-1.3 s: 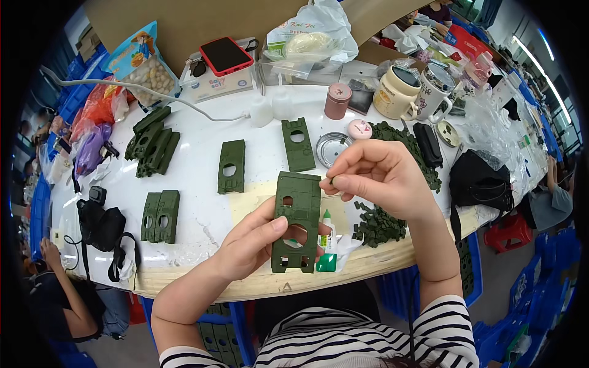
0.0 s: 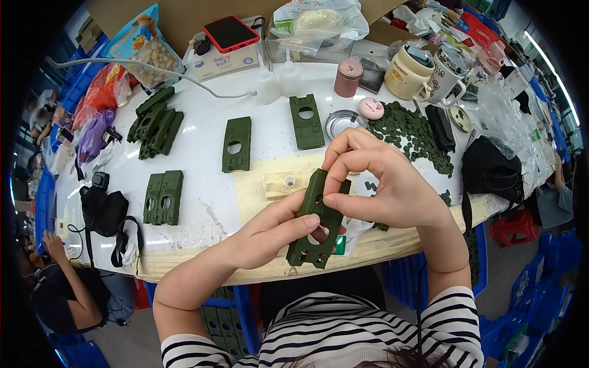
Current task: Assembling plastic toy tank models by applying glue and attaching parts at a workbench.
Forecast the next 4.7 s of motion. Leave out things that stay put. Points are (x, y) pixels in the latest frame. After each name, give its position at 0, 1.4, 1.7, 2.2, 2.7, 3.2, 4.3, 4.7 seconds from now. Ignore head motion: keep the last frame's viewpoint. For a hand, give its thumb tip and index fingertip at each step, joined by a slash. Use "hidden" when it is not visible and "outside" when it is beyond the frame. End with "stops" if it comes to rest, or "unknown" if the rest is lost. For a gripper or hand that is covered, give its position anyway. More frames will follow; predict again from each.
green plastic tank hull: (318, 219) (319, 221) (316, 215) (309, 206) (299, 181) (276, 161) (270, 166) (270, 167)
small green plastic part: hidden hidden hidden hidden hidden (332, 167) (313, 196) (316, 190)
left hand: (317, 217)/(334, 200) (318, 222)/(337, 202) (310, 215)/(330, 196) (299, 201)/(323, 181) (284, 177)/(309, 153) (266, 167)/(279, 136) (285, 186)/(264, 129) (287, 186)/(264, 131)
right hand: (335, 202)/(338, 197) (332, 204)/(338, 195) (360, 174)/(369, 164) (371, 186)/(373, 179) (347, 174)/(346, 163) (341, 167)/(332, 159) (322, 202)/(326, 194) (324, 196)/(326, 189)

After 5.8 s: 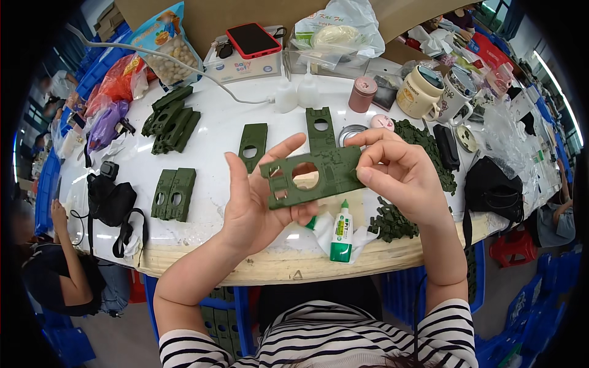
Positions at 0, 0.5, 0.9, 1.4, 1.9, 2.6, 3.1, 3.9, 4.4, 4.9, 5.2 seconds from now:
green plastic tank hull: (313, 175) (331, 204) (336, 224) (334, 220) (332, 214) (337, 227) (320, 228) (321, 230) (309, 218) (302, 213) (302, 216)
small green plastic part: (353, 187) (356, 189) (321, 216) (320, 214) (320, 212) hidden hidden hidden hidden hidden hidden
small green plastic part: hidden hidden hidden hidden hidden hidden hidden hidden (343, 157) (336, 171) (337, 172)
left hand: (237, 149)/(303, 143) (326, 224)/(334, 178) (335, 242)/(341, 213) (334, 237)/(339, 208) (334, 233)/(338, 201) (338, 240)/(347, 208) (320, 223)/(342, 198) (324, 225)/(345, 202) (313, 207)/(335, 187) (304, 201)/(327, 184) (307, 201)/(327, 185)
right hand: (364, 175)/(360, 174) (360, 194)/(364, 188) (332, 223)/(338, 217) unknown

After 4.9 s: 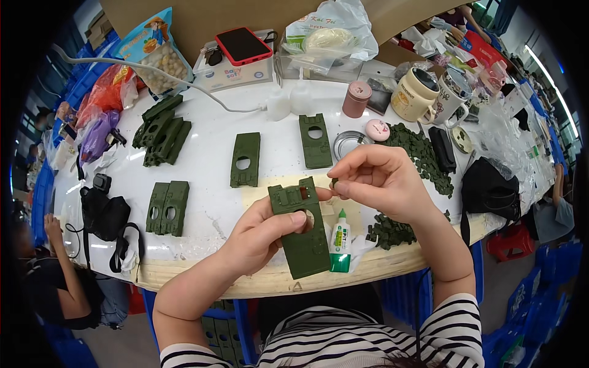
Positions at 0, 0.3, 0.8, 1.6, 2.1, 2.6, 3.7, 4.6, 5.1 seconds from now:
green plastic tank hull: (300, 228) (299, 230) (297, 252) (290, 264) (291, 264) (292, 266) (295, 244) (286, 169) (287, 175)
small green plastic part: (333, 183) (334, 185) (335, 215) (326, 247) (327, 250) hidden hidden hidden hidden
left hand: (301, 217)/(324, 196) (304, 216)/(324, 197) (315, 239)/(336, 232) (315, 255)/(330, 257) (315, 259)/(326, 261) (317, 260)/(328, 260) (311, 235)/(331, 222) (278, 179)/(290, 152) (284, 193)/(287, 166)
right hand: (343, 187)/(334, 175) (343, 188)/(333, 179) (345, 218)/(343, 206) (337, 249)/(340, 244) (341, 250)/(343, 241) (342, 252)/(349, 244) (340, 248)/(319, 190) (324, 212)/(334, 157) (327, 217)/(328, 200)

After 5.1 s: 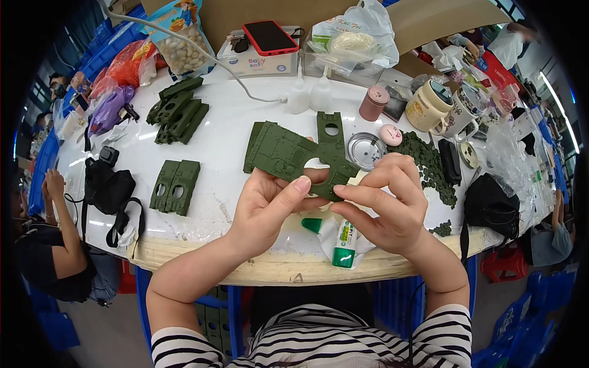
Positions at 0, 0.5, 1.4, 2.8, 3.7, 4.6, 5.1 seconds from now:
green plastic tank hull: (306, 163) (306, 164) (311, 177) (317, 189) (315, 185) (311, 186) (319, 202)
right hand: (339, 208)/(344, 191) (337, 208)/(345, 189) (346, 216)/(346, 172) (339, 232)/(338, 223) (387, 203)/(397, 209) (394, 162)/(382, 121) (371, 168)/(346, 154)

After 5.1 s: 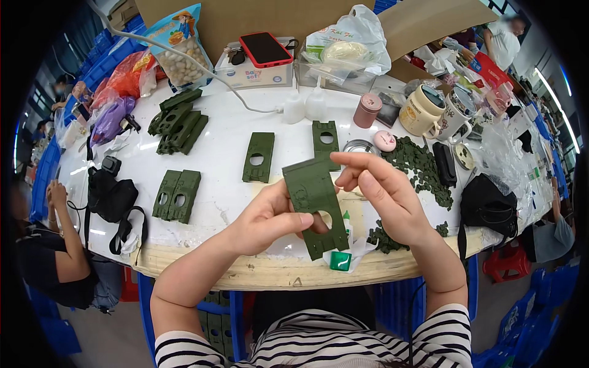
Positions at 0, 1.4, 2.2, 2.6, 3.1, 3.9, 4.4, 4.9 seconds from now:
green plastic tank hull: (316, 208) (232, 198) (209, 196) (199, 195) stops
left hand: (307, 219)/(324, 187) (243, 211)/(221, 177) (249, 181)/(230, 170) (274, 180)/(247, 156) (199, 183)/(182, 179) (158, 209)/(146, 213) (217, 216)/(186, 200) (196, 172)/(171, 162)
right hand: (364, 175)/(340, 161) (354, 193)/(352, 178) (350, 193)/(348, 189) (354, 187)/(354, 185) (354, 185)/(353, 183) (358, 176)/(357, 177) (356, 180)/(357, 180) (355, 180)/(356, 181)

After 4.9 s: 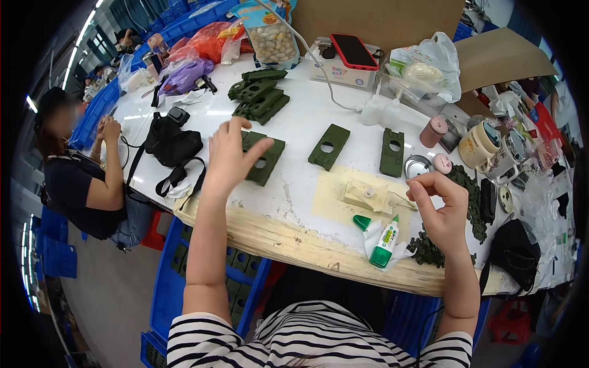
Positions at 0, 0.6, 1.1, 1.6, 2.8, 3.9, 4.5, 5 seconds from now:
green plastic tank hull: (256, 92) (259, 83) (366, 164) (388, 167) (377, 170) (379, 189) stops
white and green glue bottle: (387, 243) (387, 243) (387, 243) (387, 243) (470, 176) (451, 189) stops
left hand: (269, 142)/(246, 126) (257, 98)/(250, 89) (342, 184)/(360, 139) (385, 197)/(392, 137) (383, 200)/(387, 145) (388, 218)/(394, 167) stops
right hand: (414, 185)/(414, 186) (416, 184)/(416, 184) (411, 197)/(423, 145) (422, 208)/(445, 157) (482, 171)/(459, 167) (436, 198)/(438, 176) stops

